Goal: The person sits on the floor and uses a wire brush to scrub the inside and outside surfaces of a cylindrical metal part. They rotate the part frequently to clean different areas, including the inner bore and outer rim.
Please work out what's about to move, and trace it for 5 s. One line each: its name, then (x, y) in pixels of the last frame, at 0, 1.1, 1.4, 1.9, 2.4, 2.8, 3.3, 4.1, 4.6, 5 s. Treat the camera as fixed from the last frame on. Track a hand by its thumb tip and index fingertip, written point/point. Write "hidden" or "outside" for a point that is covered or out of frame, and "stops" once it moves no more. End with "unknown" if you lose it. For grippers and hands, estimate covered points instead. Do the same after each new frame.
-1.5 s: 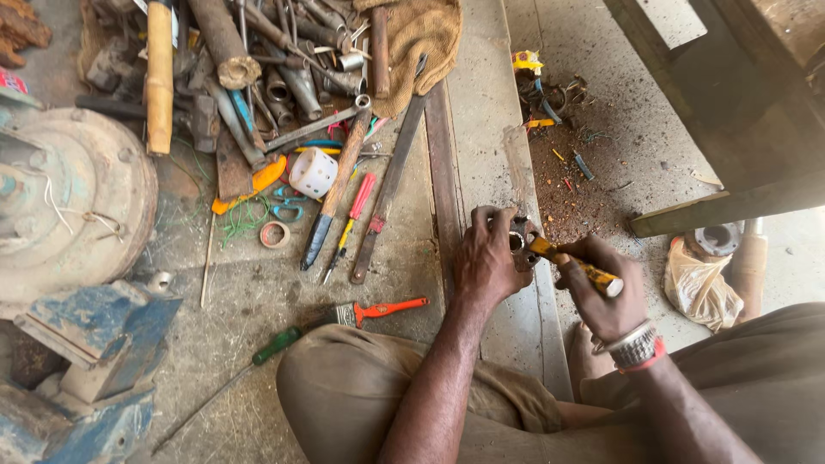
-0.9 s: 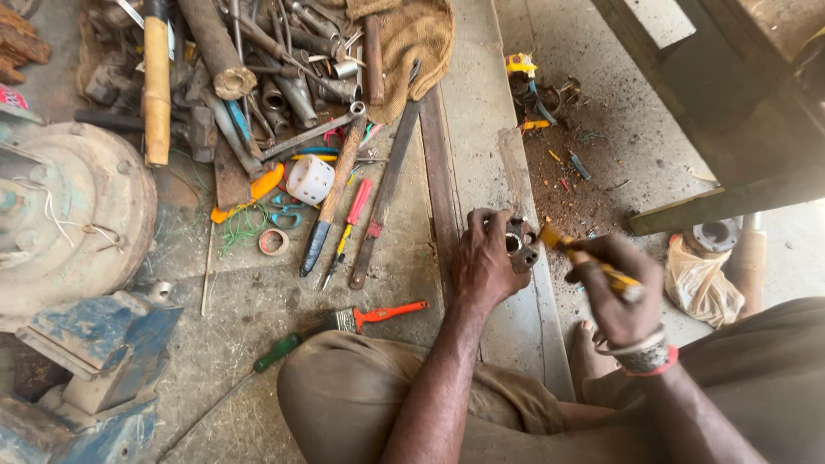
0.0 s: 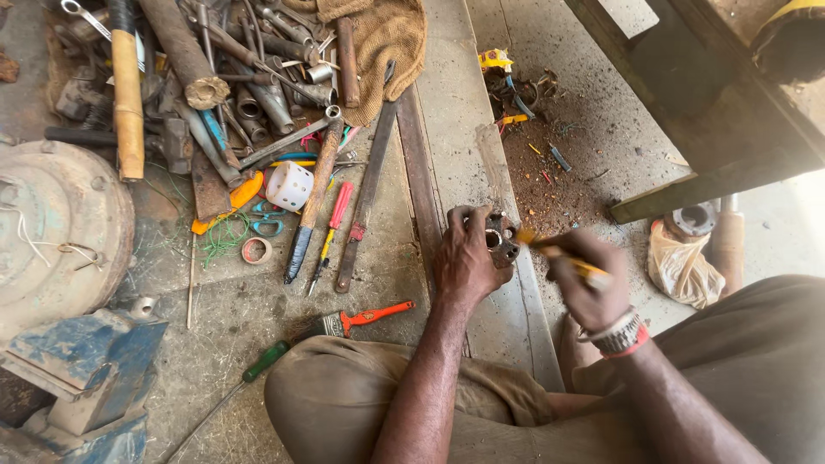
rusty flanged cylindrical metal part: (496, 240) (487, 244) (491, 234) (505, 233) (500, 235) (501, 236) (505, 237) (516, 228) (514, 235) (522, 259)
yellow chisel-like scraping tool: (563, 259) (553, 257) (552, 223) (560, 253) (556, 255) (577, 252) (578, 255) (554, 242) (561, 237) (550, 258)
left hand: (507, 272)/(482, 211) (502, 264)/(478, 209) (518, 247)/(492, 196) (510, 264)/(492, 205) (505, 269)/(482, 204) (509, 272)/(485, 206) (506, 271)/(488, 203) (517, 262)/(475, 188) (501, 255)/(482, 191) (496, 246)/(463, 192)
right hand: (558, 246)/(553, 246) (556, 254)/(553, 243) (542, 220)/(549, 215) (558, 252)/(563, 253) (549, 248)/(556, 254) (569, 236)/(572, 243) (569, 241)/(567, 246) (544, 238)/(548, 235) (555, 231)/(551, 230) (541, 260)/(543, 253)

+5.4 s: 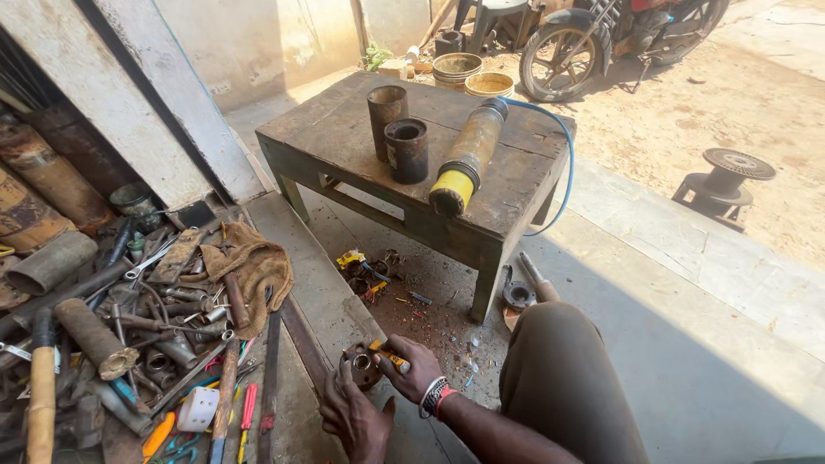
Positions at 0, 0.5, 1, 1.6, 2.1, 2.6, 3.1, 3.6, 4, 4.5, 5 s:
rusty flanged cylindrical metal part: (362, 366) (384, 350) (384, 350) (384, 350) (338, 334) (344, 335) stops
yellow chisel-like scraping tool: (389, 356) (414, 318) (367, 266) (461, 289) (403, 316) (396, 329) (399, 336) (400, 332) (402, 320) (410, 326) (414, 324)
left hand: (392, 400)/(342, 359) outside (482, 446)/(475, 430) (441, 403)/(420, 368) (397, 365)/(347, 334) (400, 370)/(354, 341) stops
right hand: (377, 359)/(387, 354) (416, 301)/(418, 316) (359, 239)/(359, 262) (462, 274)/(454, 283) (400, 320)/(399, 315) (392, 330)/(392, 328) (398, 337)/(397, 337) (397, 333)/(397, 332) (396, 327)/(394, 325) (404, 331)/(402, 331) (407, 328)/(405, 328)

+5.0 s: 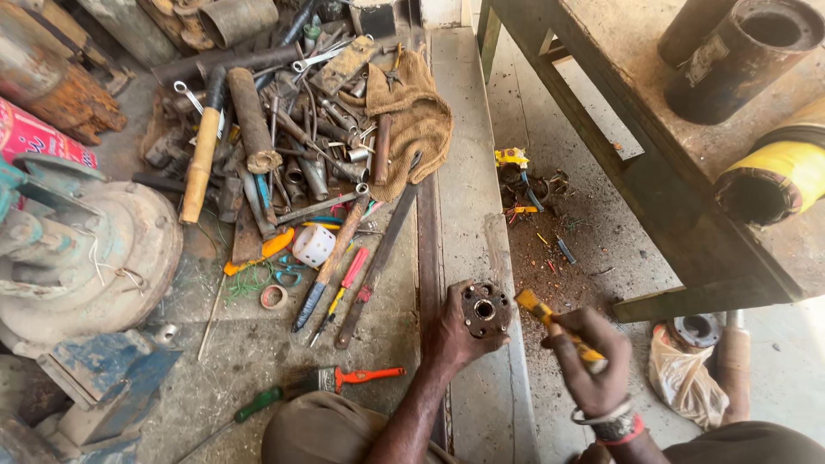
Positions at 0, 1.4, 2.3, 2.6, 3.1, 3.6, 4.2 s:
rusty flanged cylindrical metal part: (485, 311) (479, 317) (463, 318) (464, 319) (468, 316) (474, 315) (480, 315)
yellow chisel-like scraping tool: (561, 330) (542, 331) (494, 316) (495, 317) (495, 318) (503, 338) (530, 329)
left hand: (507, 343)/(464, 284) (499, 354)/(463, 285) (503, 351)/(474, 300) (504, 353)/(468, 303) (505, 350)/(471, 304) (501, 351)/(466, 300) (496, 345)/(470, 297)
right hand: (549, 329)/(546, 326) (532, 327)/(532, 324) (496, 315)/(499, 312) (492, 318)/(494, 320) (494, 321)/(498, 321) (507, 337)/(504, 335) (524, 326)/(519, 321)

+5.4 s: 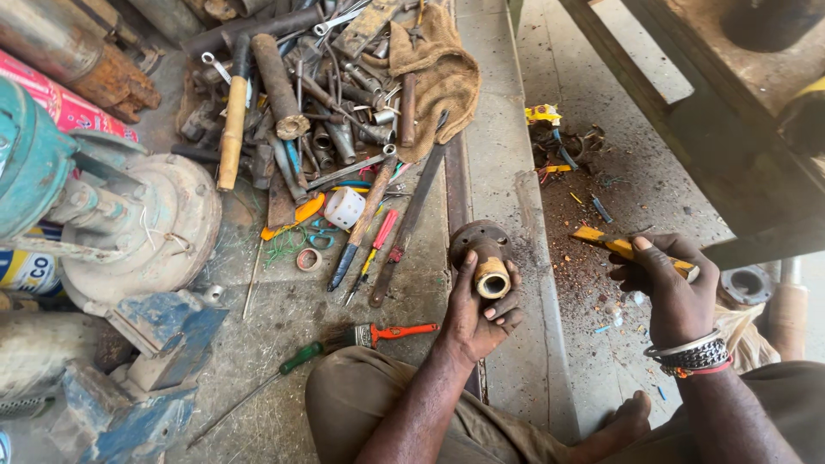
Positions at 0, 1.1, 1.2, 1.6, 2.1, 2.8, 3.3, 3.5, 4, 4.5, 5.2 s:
rusty flanged cylindrical metal part: (485, 260) (493, 273) (496, 275) (504, 276) (503, 283) (501, 275) (502, 273) (502, 270) stops
yellow chisel-like scraping tool: (634, 251) (588, 259) (587, 259) (584, 263) (555, 284) (551, 289) (547, 288) (556, 289) (549, 284) stops
left hand: (468, 254)/(507, 270) (490, 292)/(518, 287) (496, 296)/(521, 291) (518, 295)/(519, 301) (509, 291)/(498, 269) (501, 289)/(490, 258) (503, 290)/(495, 253) (503, 289)/(496, 250) (506, 283)/(492, 246) stops
right hand: (644, 244)/(635, 242) (589, 253)/(585, 254) (587, 254)/(584, 255) (582, 258)/(581, 259) (552, 285)/(550, 278) (546, 284)/(544, 279) (548, 287)/(543, 282) (550, 279)/(549, 274) (553, 279)/(551, 271) (550, 278)/(548, 271) (557, 273)/(555, 270)

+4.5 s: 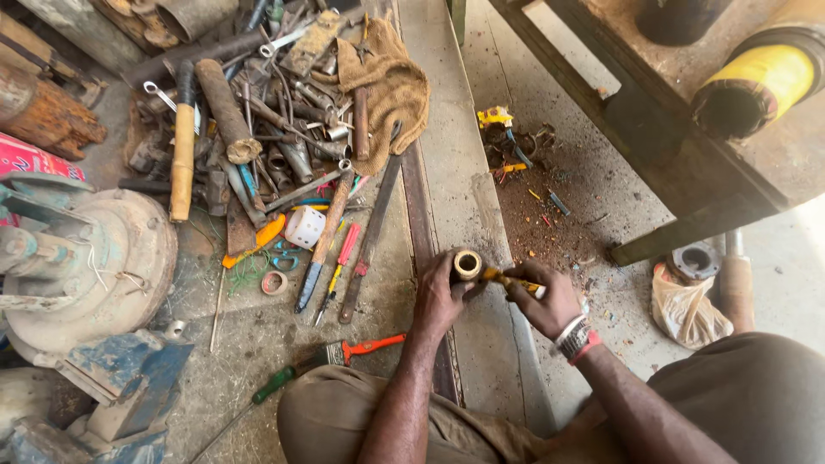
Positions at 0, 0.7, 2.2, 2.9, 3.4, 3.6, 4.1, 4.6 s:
yellow chisel-like scraping tool: (513, 282) (517, 279) (515, 280) (512, 285) (513, 284) (519, 268) (522, 267) (525, 263)

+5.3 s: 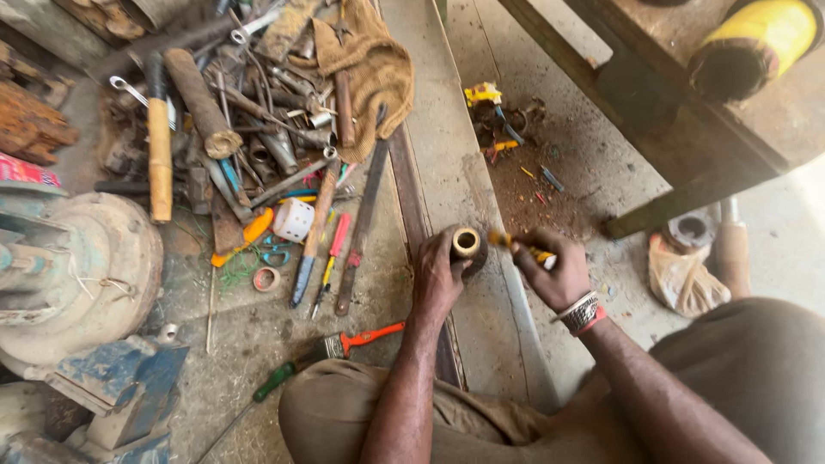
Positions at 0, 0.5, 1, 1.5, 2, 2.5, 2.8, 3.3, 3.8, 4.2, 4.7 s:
yellow chisel-like scraping tool: (522, 249) (528, 258) (527, 256) (521, 257) (530, 257) (520, 258) (510, 263) (513, 264) (511, 263) (530, 255) (526, 259)
right hand: (514, 255)/(514, 248) (522, 259)/(519, 255) (519, 260)/(518, 258) (513, 256)/(513, 256) (521, 255)/(521, 253) (516, 255)/(516, 257) (514, 264)/(514, 261) (515, 260)/(517, 265) (513, 261)/(513, 262) (523, 254)/(524, 255) (521, 254)/(523, 257)

